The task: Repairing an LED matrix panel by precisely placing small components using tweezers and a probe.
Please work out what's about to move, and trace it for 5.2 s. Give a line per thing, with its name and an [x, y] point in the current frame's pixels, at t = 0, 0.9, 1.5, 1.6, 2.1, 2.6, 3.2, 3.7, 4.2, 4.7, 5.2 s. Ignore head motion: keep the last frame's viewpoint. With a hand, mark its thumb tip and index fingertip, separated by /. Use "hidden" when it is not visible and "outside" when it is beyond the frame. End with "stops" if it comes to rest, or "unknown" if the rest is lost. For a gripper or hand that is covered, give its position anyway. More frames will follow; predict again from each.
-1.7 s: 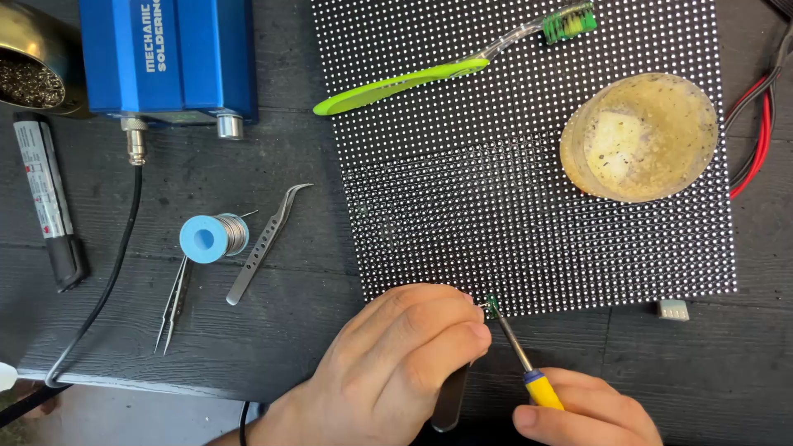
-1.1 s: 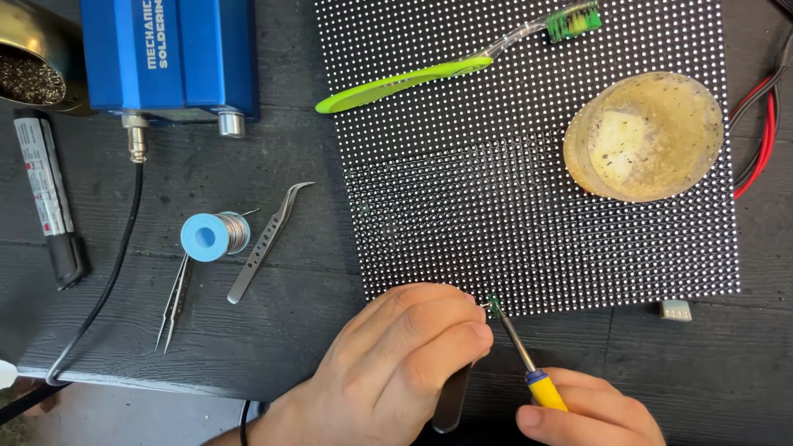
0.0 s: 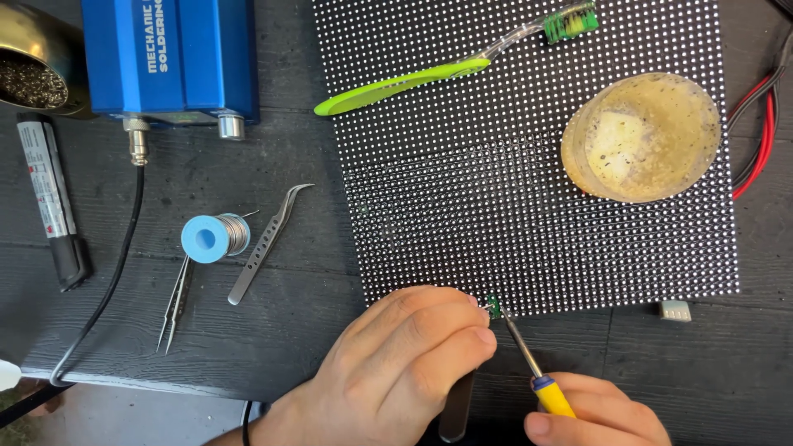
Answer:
left hand: [460, 355]/[484, 342] [461, 350]/[485, 337] [476, 364]/[481, 340] [476, 364]/[481, 340] [475, 361]/[481, 340] [475, 360]/[486, 342] [472, 357]/[491, 338] [476, 362]/[487, 334] [475, 359]/[487, 334] [465, 350]/[487, 334] [464, 348]/[487, 333]
right hand: [548, 444]/[537, 417] [545, 442]/[537, 416] [555, 440]/[536, 416] [553, 440]/[534, 416] [553, 443]/[535, 414] outside/[549, 420] [556, 442]/[545, 415] [552, 444]/[540, 415] [554, 443]/[538, 411] [548, 431]/[538, 409] [550, 437]/[538, 407]

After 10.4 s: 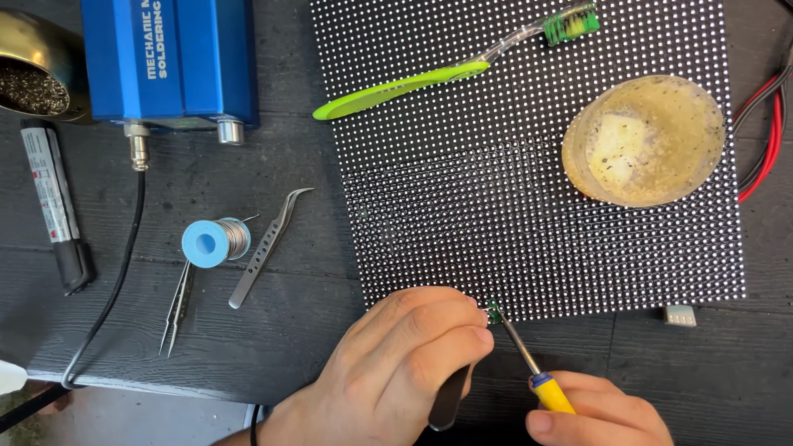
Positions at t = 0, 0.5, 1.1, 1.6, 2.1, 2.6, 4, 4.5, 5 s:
soldering iron with yellow and blue handle: [551, 394] [549, 393] [551, 394] [559, 398] [568, 402] [572, 405] outside outside outside
black tweezers: [458, 370] [460, 369] [461, 370] [463, 370] [460, 371] [444, 378] outside outside [637, 445]
left hand: [470, 360]/[481, 338] [469, 356]/[484, 338] [470, 359]/[485, 340] [468, 358]/[487, 340] [471, 363]/[484, 342] [467, 353]/[466, 338] outside outside outside
right hand: outside/[543, 416] outside/[540, 417] outside/[539, 416] outside/[546, 422] outside/[550, 427] outside/[551, 427] outside unknown

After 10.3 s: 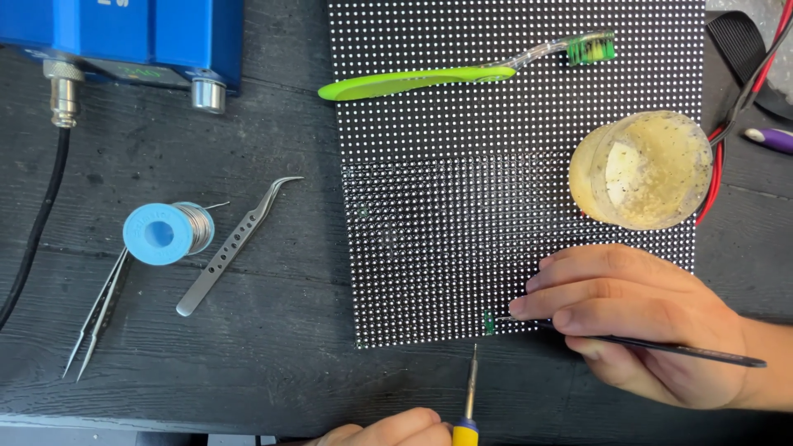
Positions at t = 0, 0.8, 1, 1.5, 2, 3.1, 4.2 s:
soldering iron with yellow and blue handle: [465, 436] outside outside hidden hidden outside outside
black tweezers: [638, 342] [649, 375] [658, 407] outside outside outside [509, 384]
left hand: [445, 431]/[449, 436] outside outside unknown
right hand: [585, 345]/[561, 328] [598, 377]/[570, 361] [617, 414]/[582, 393] outside outside outside outside

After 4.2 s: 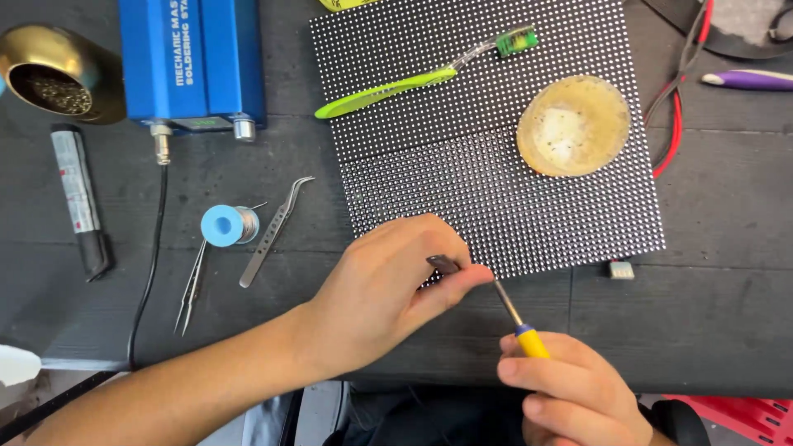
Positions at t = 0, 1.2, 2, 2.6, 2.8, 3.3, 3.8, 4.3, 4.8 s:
soldering iron with yellow and blue handle: [535, 351] [513, 335] [508, 332] [509, 335] stops
left hand: [487, 280]/[464, 270] [470, 261]/[446, 261] [473, 260]/[447, 259] [474, 256]/[455, 259] stops
right hand: [561, 443]/[544, 412] [518, 395]/[542, 404] [518, 399]/[522, 396] [516, 399]/[525, 397] [515, 398]/[526, 398] [518, 403]/[513, 391] [518, 403]/[520, 394] [518, 402]/[503, 360] [519, 402]/[522, 401]

